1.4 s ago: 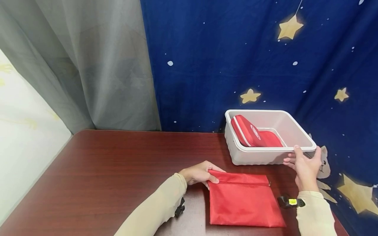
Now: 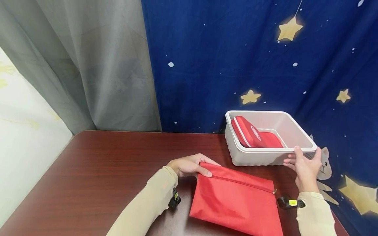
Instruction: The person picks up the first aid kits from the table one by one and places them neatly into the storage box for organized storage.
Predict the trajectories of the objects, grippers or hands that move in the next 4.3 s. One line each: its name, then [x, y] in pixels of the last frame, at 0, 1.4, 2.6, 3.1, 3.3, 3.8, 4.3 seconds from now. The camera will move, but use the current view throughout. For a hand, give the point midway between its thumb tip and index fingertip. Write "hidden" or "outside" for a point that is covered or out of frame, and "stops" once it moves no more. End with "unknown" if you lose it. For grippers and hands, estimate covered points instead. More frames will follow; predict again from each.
flat red zippered pouch: [236, 200] [255, 155] [252, 136] [253, 137] [253, 136] [255, 135] [257, 133]
left hand: [215, 174] [221, 139] [228, 124] [232, 124] [234, 122] [236, 122] [235, 118]

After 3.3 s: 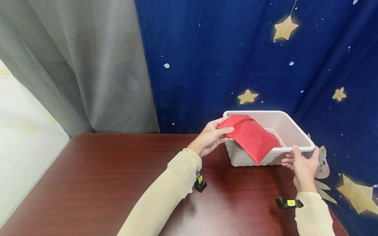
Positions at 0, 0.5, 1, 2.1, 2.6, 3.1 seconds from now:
flat red zippered pouch: [251, 136] [253, 135] [254, 133] [258, 132] stops
left hand: [231, 123] [233, 123] [232, 119] [210, 123] [194, 125] [183, 129]

